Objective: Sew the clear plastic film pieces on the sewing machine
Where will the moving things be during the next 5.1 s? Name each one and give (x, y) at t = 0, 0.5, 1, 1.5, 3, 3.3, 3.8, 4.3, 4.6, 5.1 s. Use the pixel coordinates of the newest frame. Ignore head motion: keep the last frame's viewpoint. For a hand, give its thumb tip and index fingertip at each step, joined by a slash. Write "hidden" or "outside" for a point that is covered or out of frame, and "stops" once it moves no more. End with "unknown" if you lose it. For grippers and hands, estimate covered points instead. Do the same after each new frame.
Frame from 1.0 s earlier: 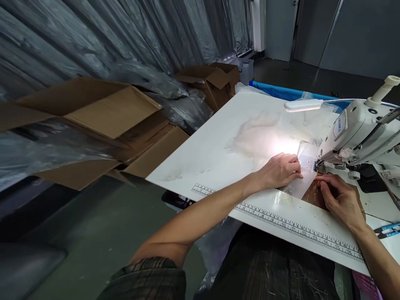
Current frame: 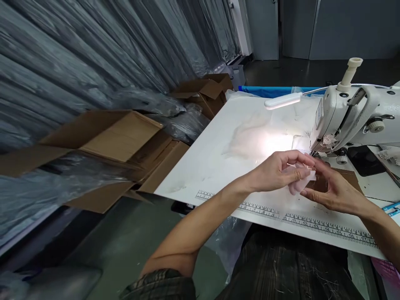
clear plastic film piece: (302, 172) (297, 169) (301, 166) (299, 160) stops
left hand: (315, 174)/(314, 169) (298, 149)/(299, 149) (302, 178)/(306, 167) (306, 173)/(308, 170) (305, 175)/(303, 178) (303, 175)/(300, 177) (302, 177)/(297, 178) (303, 176)/(297, 179) (303, 176)/(296, 179) (302, 181)/(299, 182)
right hand: (301, 191)/(298, 156) (311, 168)/(315, 174) (314, 167)/(316, 172) (307, 176)/(304, 175) (314, 174)/(305, 167) (315, 175)/(304, 168) (313, 175)/(304, 169) (318, 173)/(307, 166) (320, 174)/(309, 168) (315, 182)/(304, 179)

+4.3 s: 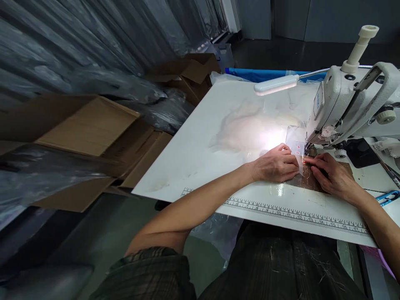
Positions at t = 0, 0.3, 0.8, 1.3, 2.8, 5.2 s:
left hand: (297, 170)/(292, 172) (298, 170)/(290, 173) (297, 175)/(293, 175) (296, 165)/(295, 159) (299, 160)/(300, 153) (297, 171)/(295, 172)
right hand: (313, 167)/(302, 159) (315, 167)/(304, 161) (310, 176)/(298, 172) (308, 176)/(299, 172) (310, 172)/(300, 165) (311, 170)/(301, 164)

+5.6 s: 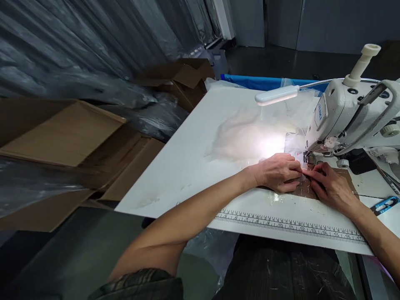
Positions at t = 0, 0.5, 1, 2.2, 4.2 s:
clear plastic film piece: (296, 152) (296, 150) (295, 146) (294, 142) (291, 112)
left hand: (298, 181)/(294, 180) (296, 180)/(294, 177) (296, 177)/(296, 172) (300, 176)/(298, 160) (300, 106)/(298, 103)
right hand: (312, 178)/(302, 171) (311, 178)/(301, 169) (309, 175)/(303, 167) (325, 177)/(321, 171) (325, 175)/(321, 170)

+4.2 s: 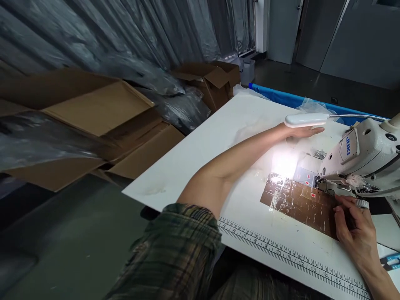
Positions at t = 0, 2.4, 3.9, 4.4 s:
clear plastic film piece: hidden (287, 192) (307, 203) (300, 202)
blue thread snips: (391, 262) hidden hidden (332, 220)
left hand: (320, 129)/(318, 126) (285, 166)/(283, 169) (309, 184)/(309, 179) (307, 183)/(296, 176)
right hand: (337, 208)/(332, 201) (320, 225)/(311, 217) unknown

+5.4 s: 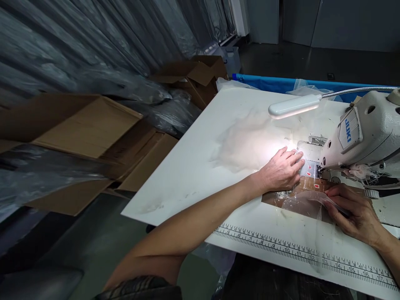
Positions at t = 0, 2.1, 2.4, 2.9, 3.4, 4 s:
clear plastic film piece: (303, 195) (308, 172) (305, 171) (301, 182) (295, 190) (295, 192)
blue thread snips: (341, 210) (394, 243) hidden hidden hidden hidden
left hand: (298, 172)/(301, 163) (303, 178)/(302, 168) (300, 175)/(294, 179) (305, 198)/(303, 199) (314, 216)/(316, 216) (318, 236)/(322, 223)
right hand: (328, 202)/(322, 205) (389, 244)/(376, 235) (353, 217)/(340, 203) (327, 189)/(323, 179) (319, 189)/(330, 207) (341, 195)/(348, 212)

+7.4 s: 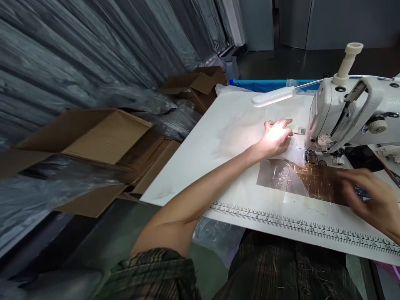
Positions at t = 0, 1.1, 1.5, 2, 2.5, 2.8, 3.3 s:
left hand: (286, 138)/(289, 140) (303, 159)/(301, 156) (297, 164)/(300, 159) (299, 150)/(298, 156) (301, 155)/(303, 156) (301, 155)/(304, 155) (300, 159)/(301, 159)
right hand: (336, 182)/(326, 173) (310, 174)/(306, 165) (309, 175)/(302, 165) (307, 176)/(302, 166) (308, 176)/(303, 166) (310, 176)/(303, 168) (314, 175)/(307, 172)

